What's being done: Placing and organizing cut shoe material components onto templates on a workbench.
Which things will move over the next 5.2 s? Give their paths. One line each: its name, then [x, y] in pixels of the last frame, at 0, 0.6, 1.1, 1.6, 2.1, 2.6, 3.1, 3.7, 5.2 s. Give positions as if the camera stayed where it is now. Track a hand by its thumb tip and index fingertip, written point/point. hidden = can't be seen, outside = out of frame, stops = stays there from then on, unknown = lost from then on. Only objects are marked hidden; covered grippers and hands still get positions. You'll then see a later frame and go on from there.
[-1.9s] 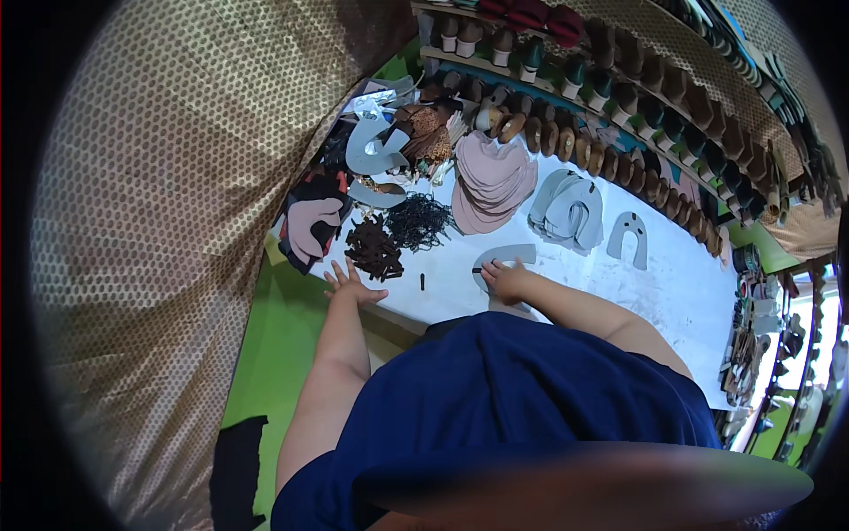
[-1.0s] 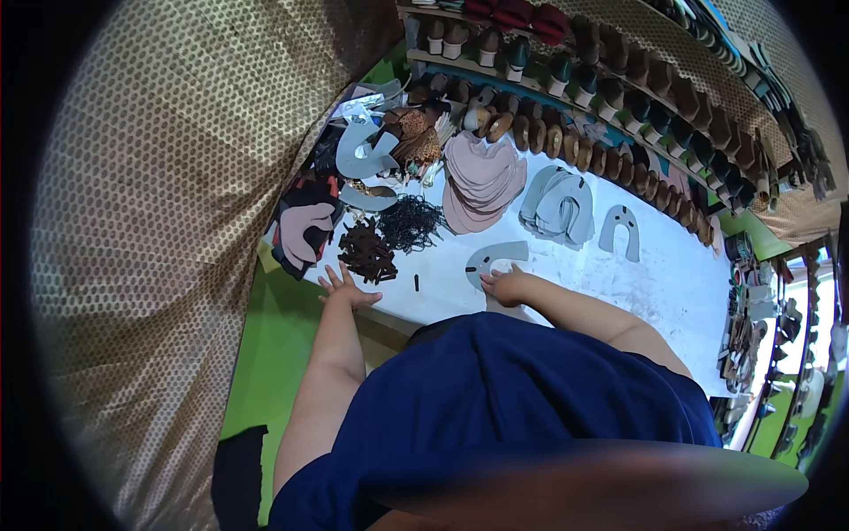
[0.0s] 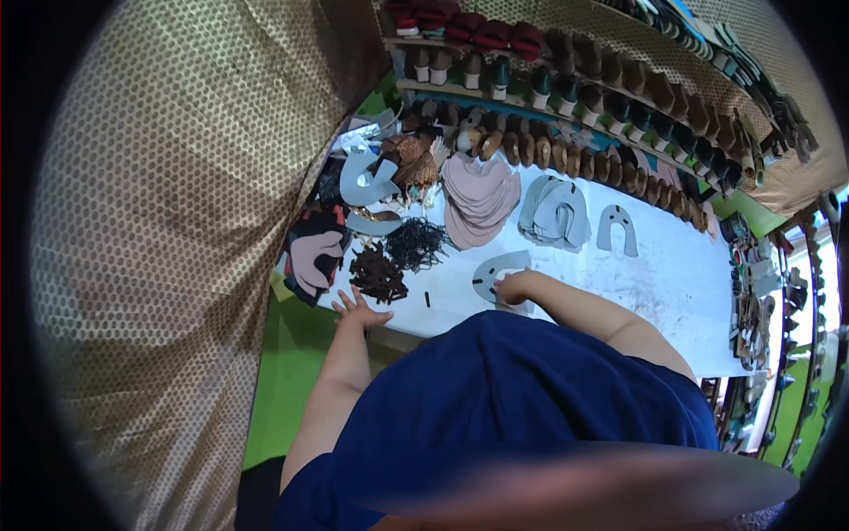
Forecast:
grey U-shaped shoe upper piece: [487, 277] [487, 277] [557, 268] [640, 263] [646, 218] [628, 210] [631, 208] [625, 218] [625, 218]
grey U-shaped shoe upper piece: [564, 195] [564, 195] [564, 195] [564, 195] [564, 195] [564, 195] [564, 195] [564, 195] [506, 294]
left hand: [393, 317]/[352, 284] [396, 312]/[357, 280] [394, 306]/[356, 274] [411, 293]/[371, 261] [497, 297]/[466, 258] [493, 307]/[465, 263] [494, 308]/[465, 264] [494, 307]/[467, 263] [474, 286]/[463, 259]
right hand: [505, 299]/[497, 292] [495, 279]/[488, 273] [569, 263]/[572, 259] [632, 264]/[633, 258] [627, 243]/[626, 240] [614, 221]/[614, 217] [614, 218]/[618, 207] [593, 222]/[600, 205] [496, 276]/[484, 267]

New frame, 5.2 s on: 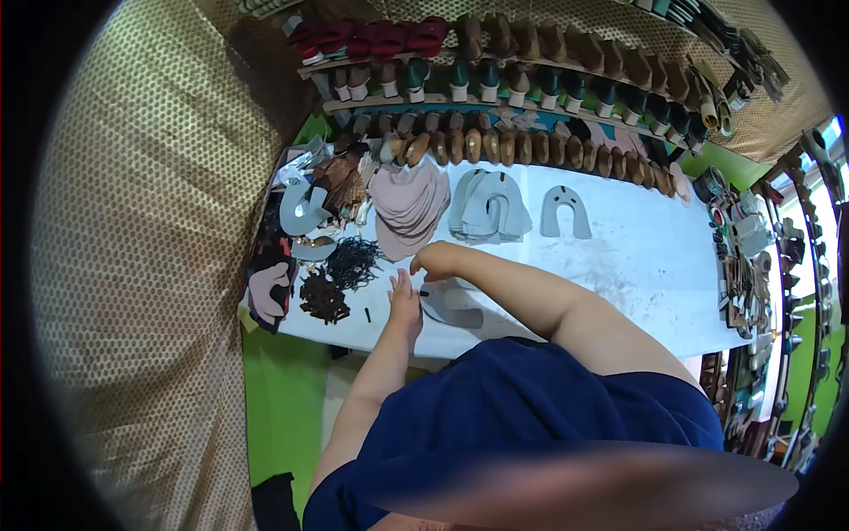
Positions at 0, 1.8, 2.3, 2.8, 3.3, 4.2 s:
small dark brown strip: [367, 315] hidden hidden hidden [439, 286] hidden
left hand: [418, 294]/[404, 269] [369, 339]/[332, 316] [360, 334]/[316, 321] [401, 318]/[375, 294] [428, 312]/[419, 296] [435, 295]/[433, 295]
right hand: [427, 283]/[415, 275] [420, 287]/[419, 282] [449, 281]/[439, 254] [446, 282]/[437, 270] [454, 292]/[444, 287] [456, 301]/[443, 294]

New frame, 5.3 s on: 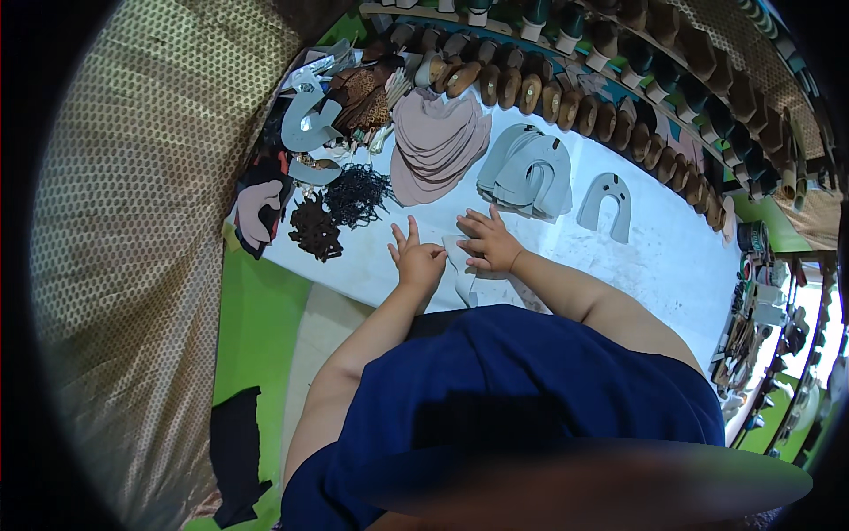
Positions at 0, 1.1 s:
left hand: [446, 256]/[444, 253] [424, 246]/[419, 250]
right hand: [468, 264]/[463, 246] [470, 247]/[465, 222]

